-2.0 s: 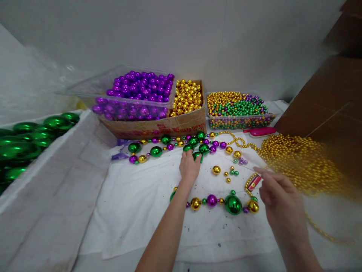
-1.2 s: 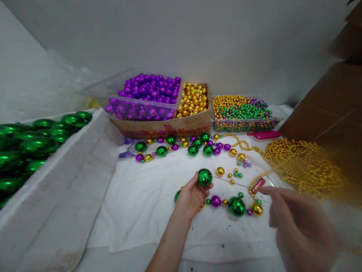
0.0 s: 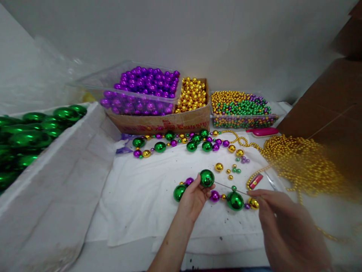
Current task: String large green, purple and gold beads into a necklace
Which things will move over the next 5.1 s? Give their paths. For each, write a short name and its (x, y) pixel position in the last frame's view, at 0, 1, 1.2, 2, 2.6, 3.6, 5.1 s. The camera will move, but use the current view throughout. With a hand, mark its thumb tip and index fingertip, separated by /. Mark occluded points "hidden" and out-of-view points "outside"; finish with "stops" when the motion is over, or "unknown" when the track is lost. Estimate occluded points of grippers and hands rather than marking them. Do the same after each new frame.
large green bead: (206, 179) (190, 166) (191, 165) (194, 170) (187, 164) (187, 167) (203, 172)
long beading needle: (233, 189) (233, 172) (235, 171) (218, 181) (206, 169) (202, 174) (212, 177)
left hand: (201, 174)/(207, 176) (185, 164)/(188, 162) (185, 164)/(189, 162) (188, 168)/(194, 166) (180, 163)/(185, 162) (180, 164)/(188, 164) (197, 169)/(201, 169)
right hand: (260, 204)/(255, 197) (272, 181)/(266, 175) (275, 180)/(269, 176) (243, 196)/(239, 193) (231, 181)/(224, 178) (227, 185)/(218, 183) (218, 190)/(210, 183)

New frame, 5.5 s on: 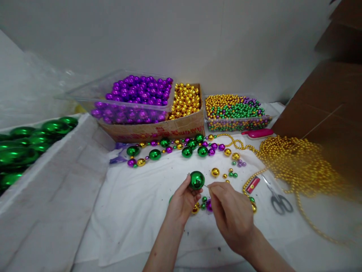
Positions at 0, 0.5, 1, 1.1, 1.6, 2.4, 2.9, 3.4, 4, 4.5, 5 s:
large green bead: (197, 181) (195, 181) (192, 181) (192, 181) (190, 181) (189, 181) (190, 182) (202, 169) (206, 191) (206, 191) (202, 185)
long beading needle: (206, 186) (206, 188) (201, 189) (201, 189) (199, 188) (198, 188) (198, 189) (211, 170) (205, 141) (230, 153) (247, 160)
left hand: (191, 176)/(196, 178) (189, 177)/(195, 179) (186, 178)/(192, 179) (186, 178)/(192, 179) (184, 178)/(190, 180) (182, 177)/(190, 178) (185, 177)/(191, 179) (194, 157)/(195, 158) (200, 154)/(192, 131) (211, 182)/(214, 171) (204, 188)/(213, 180)
right hand: (214, 197)/(207, 192) (214, 202)/(207, 195) (208, 207)/(200, 196) (207, 205)/(200, 196) (208, 199)/(201, 196) (210, 205)/(200, 195) (205, 203)/(196, 192) (216, 173)/(212, 170) (214, 144)/(214, 147) (333, 119)/(335, 120) (320, 163)/(311, 164)

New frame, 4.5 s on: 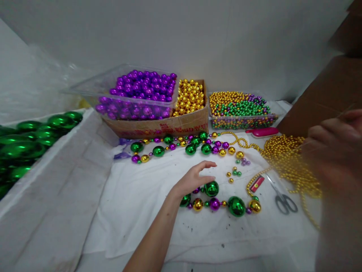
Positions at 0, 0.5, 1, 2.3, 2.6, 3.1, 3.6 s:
large green bead: (212, 189) (206, 183) (211, 194) (211, 194) (211, 194) hidden hidden
long beading needle: (238, 151) (253, 159) (264, 165) (227, 183) (228, 184) (200, 174) (199, 172)
small gold bead: (228, 175) (228, 175) (228, 174) (202, 179) (204, 181) (218, 180) (223, 179)
left hand: (216, 180)/(218, 169) (208, 186)/(217, 178) (225, 176)/(230, 179) (202, 179)/(202, 175) (203, 181)/(201, 177) (217, 176)/(217, 177) (223, 174)/(223, 175)
right hand: (352, 118)/(356, 120) (333, 164)/(323, 164) (276, 174)/(275, 176) (259, 188)/(255, 184) (259, 191)/(255, 185) (227, 185)/(225, 186) (224, 182)/(221, 175)

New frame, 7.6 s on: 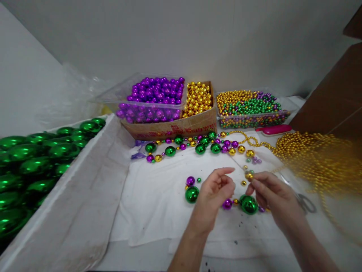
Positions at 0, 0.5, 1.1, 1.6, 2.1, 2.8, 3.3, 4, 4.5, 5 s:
long beading needle: (239, 165) (231, 165) (239, 164) (244, 169) (228, 165) hidden hidden hidden (271, 169) (268, 172)
small gold bead: (249, 176) (247, 175) (252, 178) (247, 181) (241, 184) (244, 185) (233, 192) stops
medium purple bead: (224, 150) (224, 150) (224, 150) (224, 150) (224, 150) (224, 150) (224, 150) (224, 150) (227, 148) (232, 171)
right hand: (253, 182)/(251, 183) (249, 177)/(246, 173) (254, 183)/(249, 172) (247, 179)/(242, 173) (254, 174)/(251, 175) unknown

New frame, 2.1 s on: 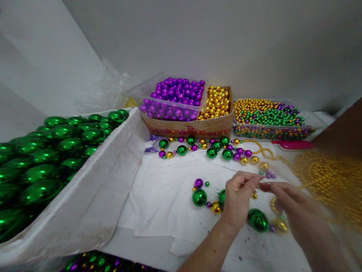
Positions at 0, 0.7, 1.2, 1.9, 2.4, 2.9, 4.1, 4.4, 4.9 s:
long beading needle: (243, 173) hidden hidden hidden (290, 186) (287, 188) (276, 198) (270, 196) (267, 195)
small gold bead: (255, 196) (256, 197) (246, 203) stops
medium purple bead: (237, 157) (237, 157) (237, 157) (237, 157) (239, 154) (244, 180) (241, 185) stops
left hand: (259, 177)/(265, 181) (255, 202)/(260, 202) (244, 190)/(246, 181) (255, 179)/(255, 182) (242, 156)/(245, 155) (248, 180)/(247, 173) (243, 191)/(244, 180) stops

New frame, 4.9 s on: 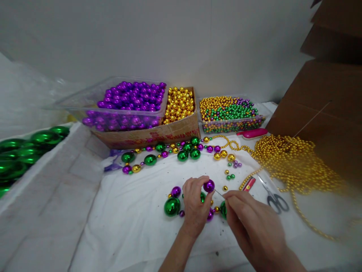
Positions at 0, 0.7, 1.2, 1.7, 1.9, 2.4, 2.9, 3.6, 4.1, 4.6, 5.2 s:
long beading needle: (219, 194) (217, 194) (216, 197) (219, 198) (217, 198) (214, 193) (219, 190) (220, 189) (216, 186) (214, 189) (210, 194)
medium purple bead: (209, 186) (204, 187) (203, 187) (202, 187) (202, 187) (202, 183) (205, 175) (204, 178) (203, 179) (201, 179) (195, 181)
left hand: (210, 191)/(209, 181) (209, 192)/(204, 182) (208, 193)/(201, 181) (207, 195)/(198, 181) (206, 194)/(200, 182) (202, 188)/(198, 179) (201, 172)/(204, 171) (200, 174)/(204, 174) (199, 175)/(203, 175) (197, 175)/(201, 176) (190, 175)/(195, 178)
right hand: (230, 211)/(221, 206) (232, 206)/(220, 199) (234, 219)/(224, 206) (237, 218)/(228, 205) (235, 218)/(226, 206) (229, 215)/(220, 203) (234, 214)/(224, 204) (234, 205)/(224, 195) (228, 202)/(219, 194) (226, 206)/(218, 196) (225, 217)/(219, 206)

